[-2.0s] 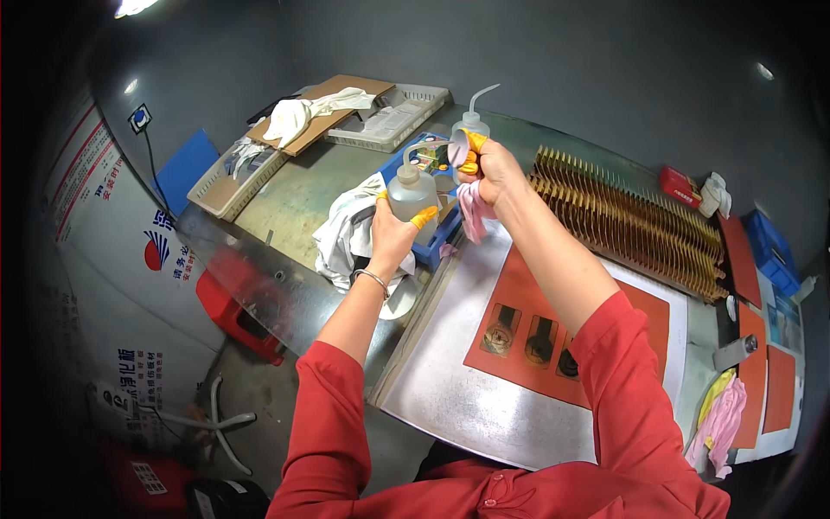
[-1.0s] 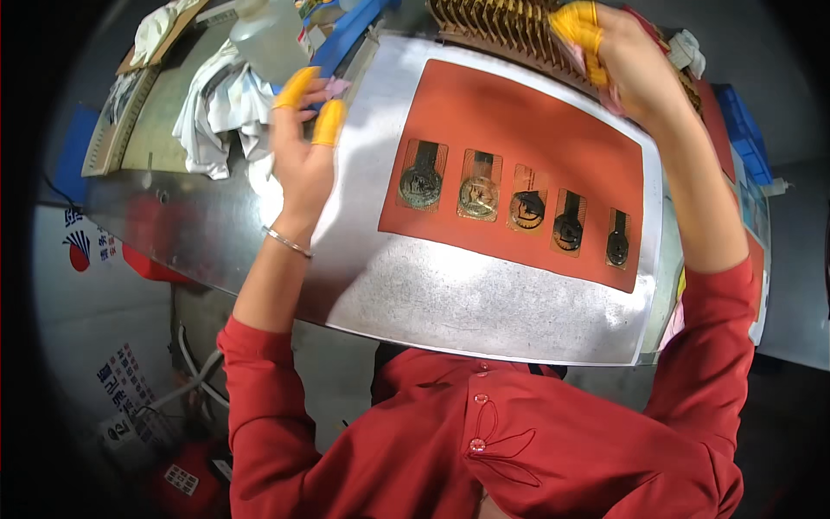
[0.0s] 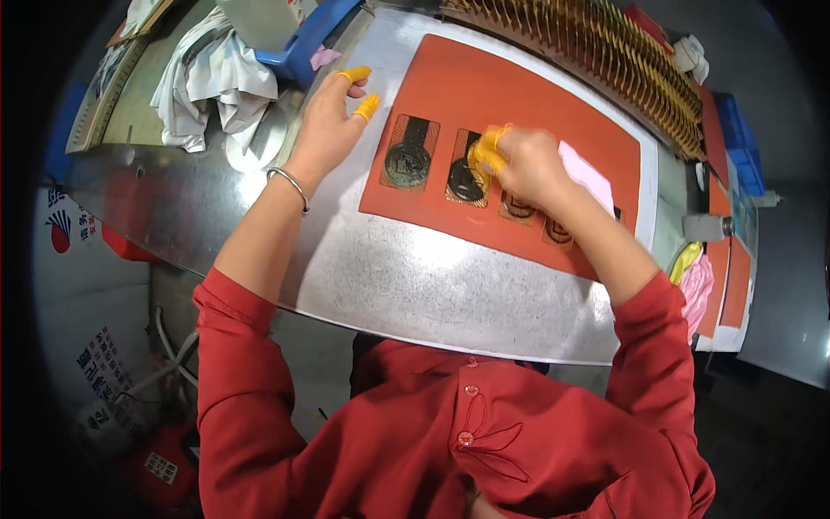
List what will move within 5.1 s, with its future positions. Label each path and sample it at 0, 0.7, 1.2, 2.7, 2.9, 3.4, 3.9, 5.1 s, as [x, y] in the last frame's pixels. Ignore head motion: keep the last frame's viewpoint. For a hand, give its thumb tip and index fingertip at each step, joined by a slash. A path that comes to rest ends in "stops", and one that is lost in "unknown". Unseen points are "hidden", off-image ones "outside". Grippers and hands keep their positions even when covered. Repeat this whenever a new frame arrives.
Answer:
pink wiping cloth: [582, 174] [608, 213] [593, 205] [531, 151] [505, 190] [537, 189] [503, 193] [602, 227]
right hand: [485, 159]/[488, 148] [514, 183]/[516, 175] [493, 188]/[503, 187] [412, 132]/[420, 127] [424, 264]/[421, 257] [431, 187]/[432, 185] [420, 280]/[415, 273] [506, 181]/[510, 175]

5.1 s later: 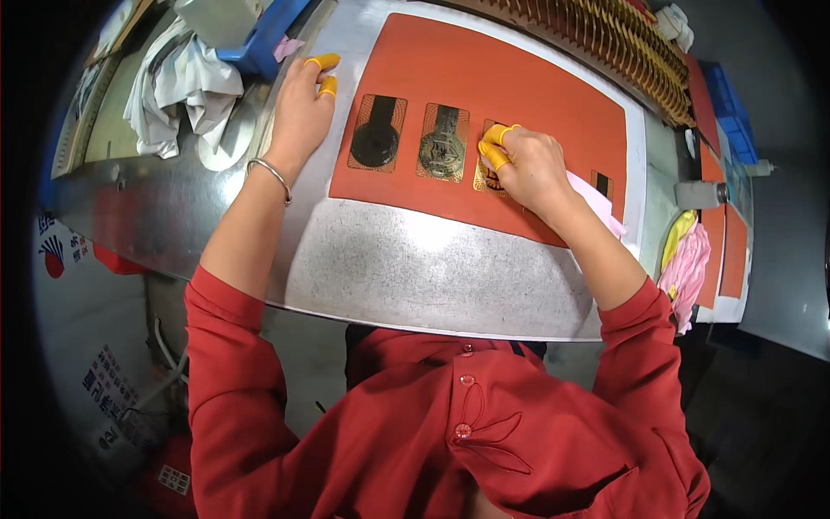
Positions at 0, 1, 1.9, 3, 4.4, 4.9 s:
pink wiping cloth: [590, 201] [590, 217] hidden [606, 197] [597, 207] [603, 214]
right hand: [487, 158]/[490, 152] [489, 185]/[492, 182] [500, 133]/[504, 130] [505, 161]/[514, 158] [497, 190]/[500, 183] [508, 197]/[509, 191]

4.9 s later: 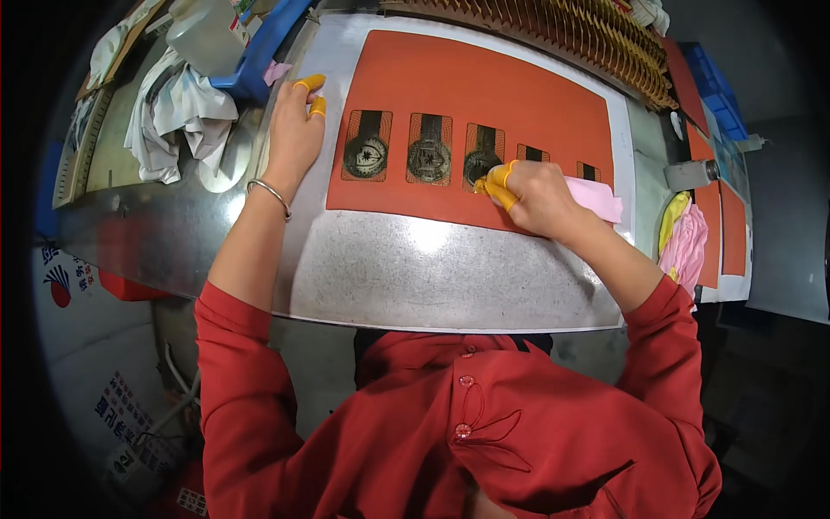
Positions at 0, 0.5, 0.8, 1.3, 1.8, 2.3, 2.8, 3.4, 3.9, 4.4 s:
pink wiping cloth: [591, 199] [593, 195] [594, 177] [595, 171] [585, 162] [588, 162] [590, 181] [595, 192] [588, 161] [589, 174]
right hand: [497, 191]/[497, 185] [496, 184]/[507, 180] [497, 151]/[501, 148] [482, 122]/[486, 120] [484, 131]/[484, 125] [485, 133]/[487, 129] [501, 182]/[499, 173] [505, 189]/[507, 185] [487, 125]/[491, 120] [486, 150]/[491, 144]

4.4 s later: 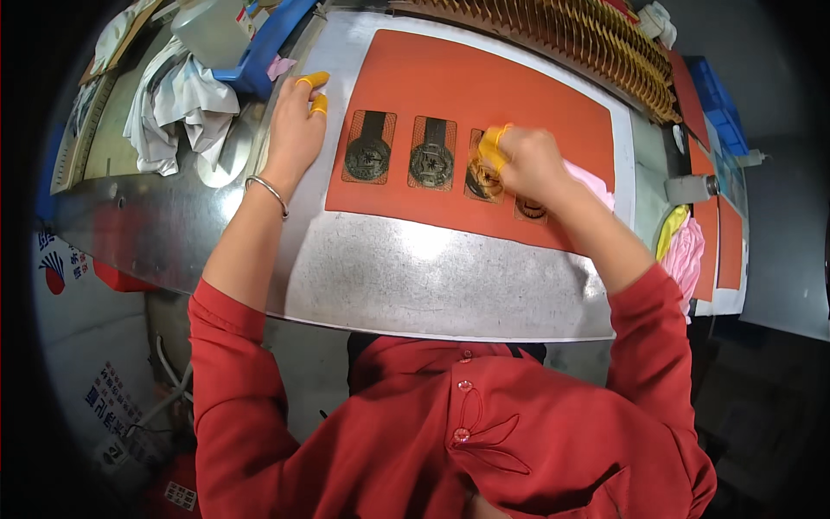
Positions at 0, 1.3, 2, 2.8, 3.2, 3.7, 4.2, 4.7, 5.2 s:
pink wiping cloth: [589, 186] [572, 190] [537, 109] [285, 2] [283, 16] [532, 48] [622, 208] [603, 203] [605, 219]
left hand: [318, 102]/[323, 83] [314, 105]/[319, 84] [181, 78]/[145, 61] [244, 39]/[207, 38] [238, 42]/[203, 43] [229, 66]/[184, 53] [291, 116]/[280, 99] [285, 104]/[275, 92] [297, 101]/[283, 89]
right hand: [486, 158]/[492, 152] [472, 198]/[473, 190] outside/[466, 3] outside outside outside [534, 162]/[538, 164] [518, 184]/[522, 184] [517, 195]/[521, 193]

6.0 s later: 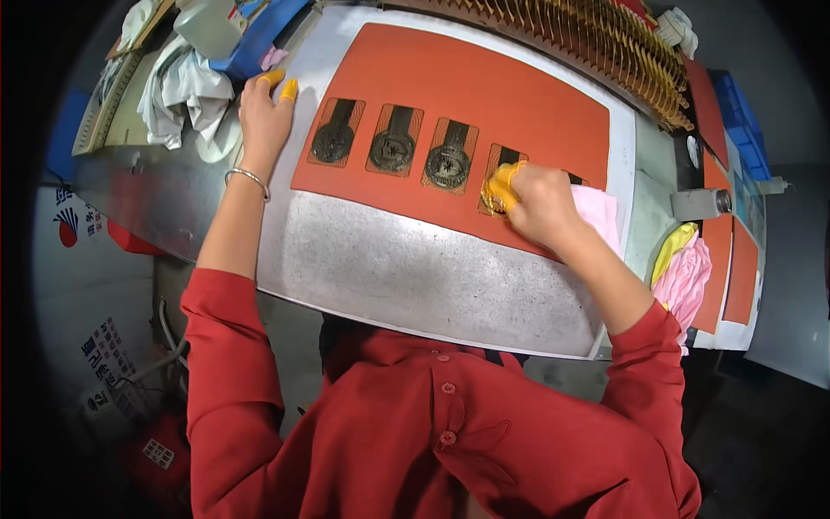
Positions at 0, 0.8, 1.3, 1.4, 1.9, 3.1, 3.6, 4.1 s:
pink wiping cloth: [594, 213] [603, 198] [601, 216] [602, 211] [603, 212] [607, 232] [606, 235] [612, 225]
right hand: [503, 195]/[505, 194] [510, 167]/[516, 165] [509, 203]/[510, 201] [511, 197]/[513, 194] [507, 201]/[511, 197] [517, 210]/[523, 208] [518, 213]/[521, 205] [517, 214]/[516, 203]

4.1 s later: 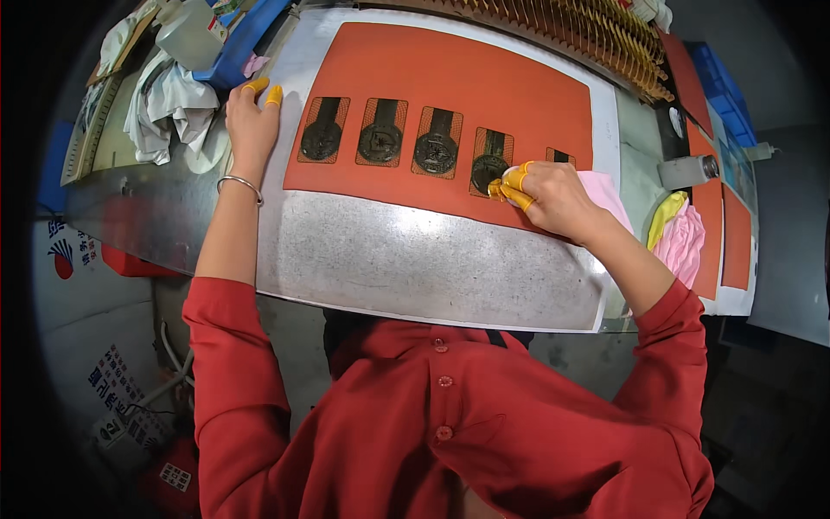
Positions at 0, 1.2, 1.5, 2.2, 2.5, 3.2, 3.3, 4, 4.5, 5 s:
pink wiping cloth: [602, 197] [603, 194] [598, 181] [589, 166] [591, 176] [585, 174] [588, 162] [603, 187] [590, 161] [588, 166]
right hand: [507, 195]/[505, 185] [512, 166]/[513, 162] [512, 149]/[514, 147] [503, 137]/[504, 134] [497, 155]/[500, 151] [490, 159]/[492, 154] [492, 148]/[493, 144] [516, 173]/[514, 165] [492, 133]/[495, 130] [496, 162]/[495, 155]

